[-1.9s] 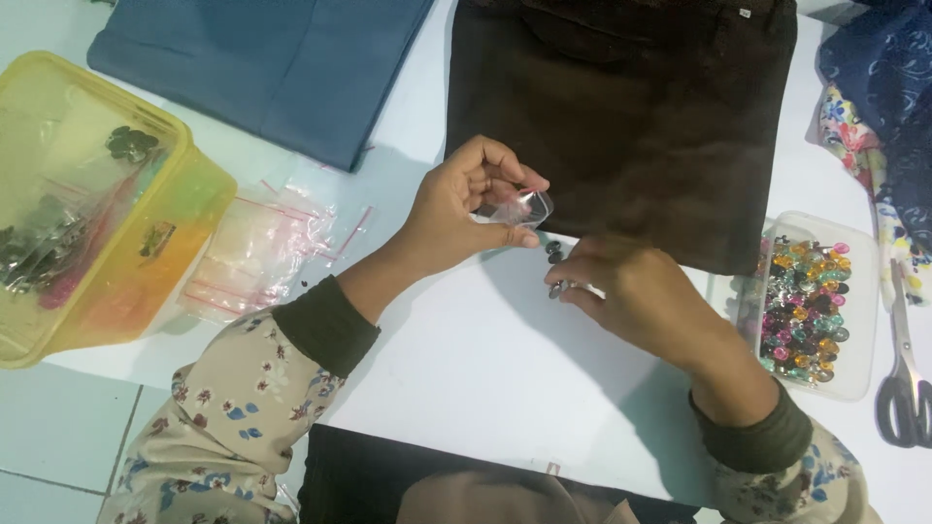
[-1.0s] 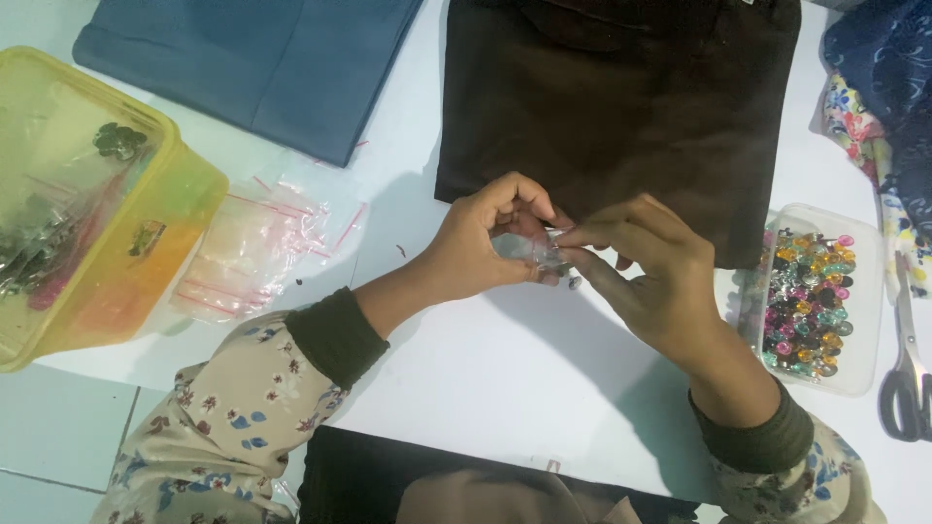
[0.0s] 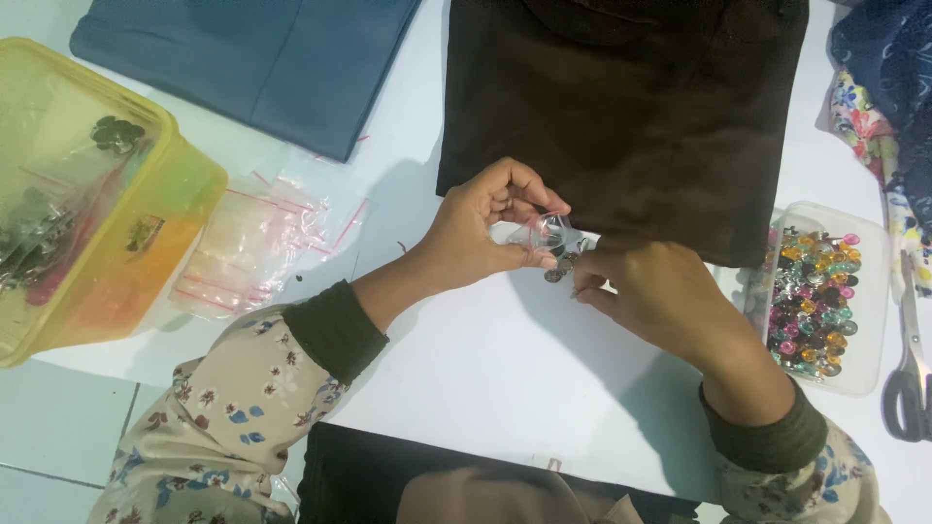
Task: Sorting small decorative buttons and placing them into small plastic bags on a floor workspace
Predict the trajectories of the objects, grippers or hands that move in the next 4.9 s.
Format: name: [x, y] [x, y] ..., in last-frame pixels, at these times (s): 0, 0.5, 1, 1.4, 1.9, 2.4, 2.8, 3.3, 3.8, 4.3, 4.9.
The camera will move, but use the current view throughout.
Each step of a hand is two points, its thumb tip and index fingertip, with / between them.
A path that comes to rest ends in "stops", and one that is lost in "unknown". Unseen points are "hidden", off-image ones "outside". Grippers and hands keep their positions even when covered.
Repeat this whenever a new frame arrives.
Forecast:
left hand: [557, 263]/[542, 204] [561, 273]/[552, 216] [558, 258]/[544, 205] [555, 254]/[545, 205] [553, 264]/[554, 212] [558, 262]/[545, 204] [555, 261]/[542, 204] [551, 273]/[551, 222] [560, 265]/[545, 202] [565, 267]/[550, 204] [558, 260]/[541, 205]
right hand: [588, 298]/[589, 293] [581, 243]/[581, 228] [570, 274]/[563, 265] [558, 293]/[554, 284] [568, 246]/[568, 225] [582, 273]/[569, 261] [579, 268]/[572, 262] [584, 240]/[573, 225] [585, 261]/[574, 248] [605, 267]/[601, 253] [595, 250]/[583, 236]

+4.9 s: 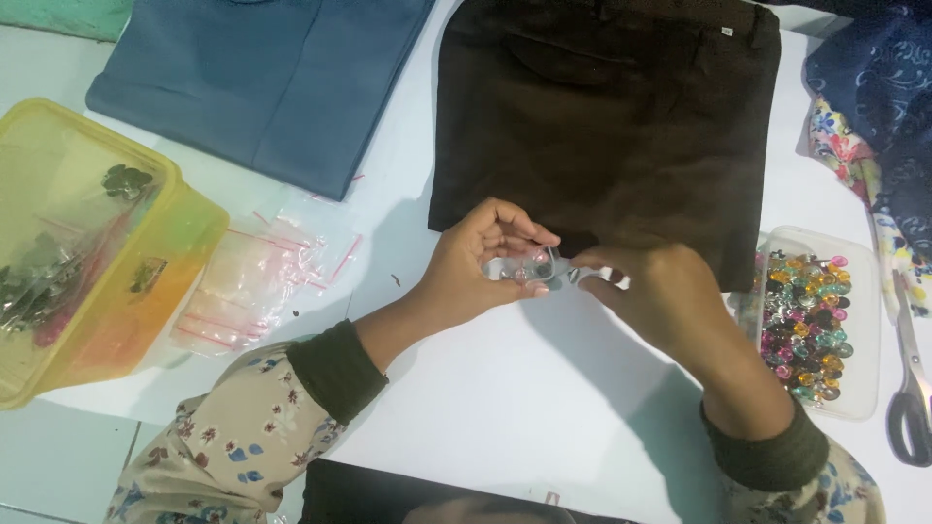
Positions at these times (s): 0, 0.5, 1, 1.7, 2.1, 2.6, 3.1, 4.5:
small clear plastic bag: [526, 265] [519, 264] [524, 269] [518, 252] [532, 271] [519, 243] [526, 250] [417, 312]
left hand: [549, 293]/[530, 240] [545, 289]/[525, 239] [551, 296]/[529, 238] [540, 278]/[517, 217] [554, 298]/[537, 234] [545, 269]/[518, 210] [550, 276]/[527, 213] [428, 268]/[445, 271]
right hand: [587, 280]/[575, 266] [587, 278]/[583, 275] [581, 257]/[578, 243] [564, 297]/[559, 286] [557, 269]/[556, 248] [547, 273]/[541, 265] [578, 250]/[583, 234] [450, 275]/[455, 271]

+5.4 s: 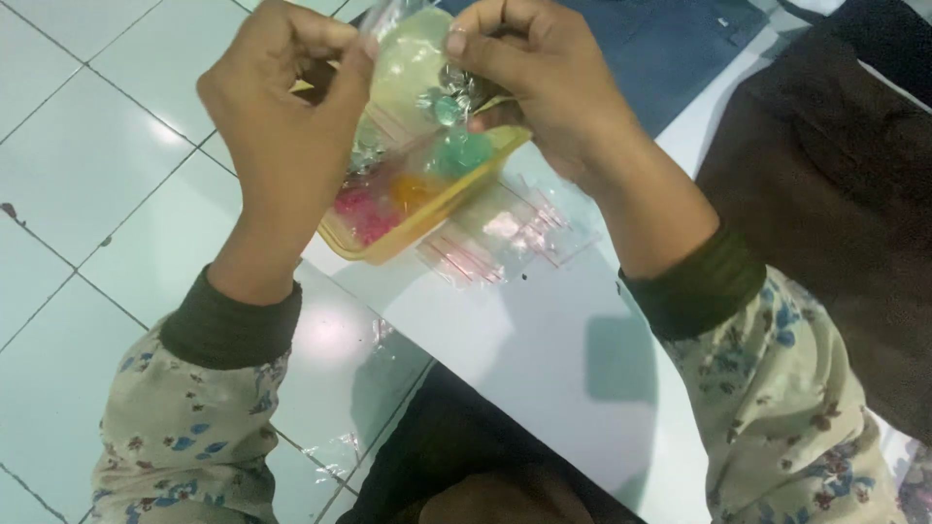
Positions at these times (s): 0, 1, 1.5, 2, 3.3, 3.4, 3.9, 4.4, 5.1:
small clear plastic bag: [449, 96] [411, 120] [463, 118] hidden hidden hidden hidden hidden hidden
left hand: [362, 31]/[352, 50] [403, 134]/[383, 145] [424, 151]/[454, 128] [773, 391]/[790, 372] outside outside outside outside outside
right hand: [445, 45]/[457, 48] [461, 110]/[452, 117] [538, 115]/[497, 92] [825, 398]/[827, 374] outside outside outside outside outside

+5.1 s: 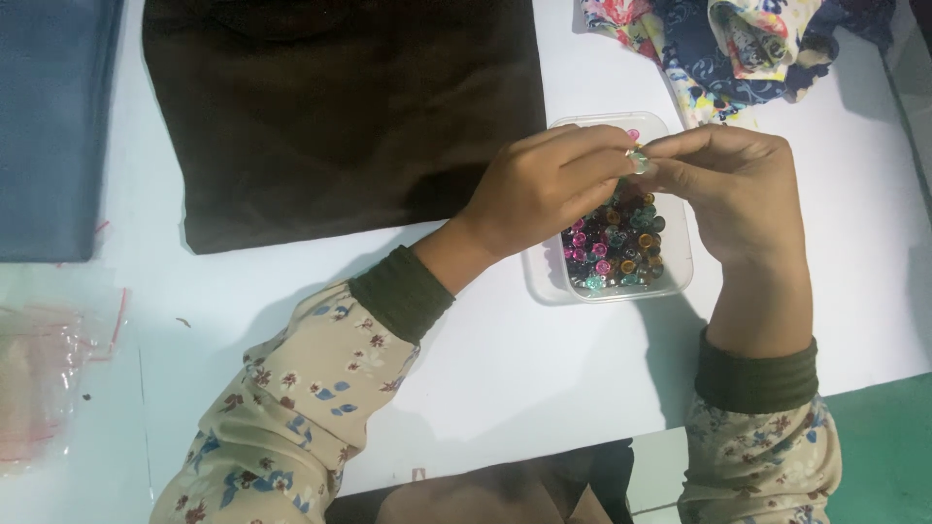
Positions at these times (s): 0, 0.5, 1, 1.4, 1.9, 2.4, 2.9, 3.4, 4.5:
silvery gray button: [631, 153] [468, 252] [362, 251] stops
dark gray button: [639, 163] [490, 256] [382, 251] stops
left hand: [615, 161]/[632, 164] [454, 270]/[461, 278] [323, 258]/[328, 269] [314, 258]/[328, 266] [542, 256]/[563, 250] [596, 177]/[599, 186] [589, 189]/[596, 192] [591, 189]/[591, 202] [519, 233]/[528, 218]
right hand: [643, 171]/[646, 152] [487, 262]/[486, 244] [380, 263]/[377, 251] [383, 265]/[370, 257] [642, 184]/[630, 166] [630, 173]/[631, 145] [621, 210]/[618, 188] [623, 199]/[617, 191] [563, 216]/[549, 206]

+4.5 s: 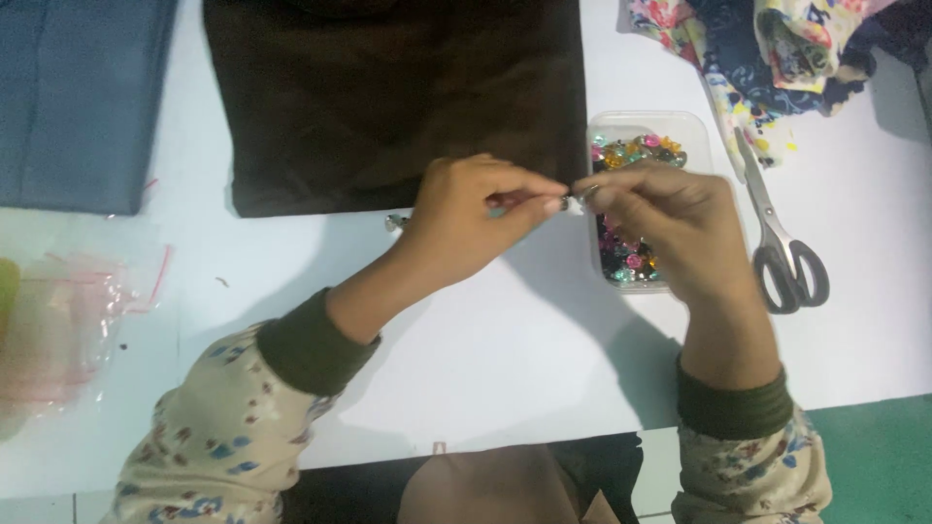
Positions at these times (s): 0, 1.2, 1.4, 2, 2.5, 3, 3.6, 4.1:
dark gray button: [562, 202] [390, 234] [390, 235] [388, 237] [388, 237] [388, 237] [388, 237] hidden
dark gray button: [585, 192] [404, 239] [404, 239] [404, 239] [404, 239] [404, 239] [404, 239] hidden
dark gray button: hidden hidden hidden hidden hidden [648, 168] [667, 158] [469, 232]
dark gray button: hidden hidden hidden hidden hidden hidden [652, 160] [441, 221]
left hand: [556, 206]/[566, 192] [379, 237]/[356, 224] [440, 252]/[429, 235] [596, 194]/[600, 196] [603, 191]/[604, 198] [639, 174]/[647, 159] [653, 173]/[664, 143] [447, 230]/[447, 213]
right hand: [599, 193]/[585, 184] [420, 232]/[418, 229] [471, 213]/[469, 199] [643, 201]/[628, 200] [651, 187]/[633, 189] [660, 170]/[663, 166] [679, 154]/[675, 147] [473, 233]/[473, 232]

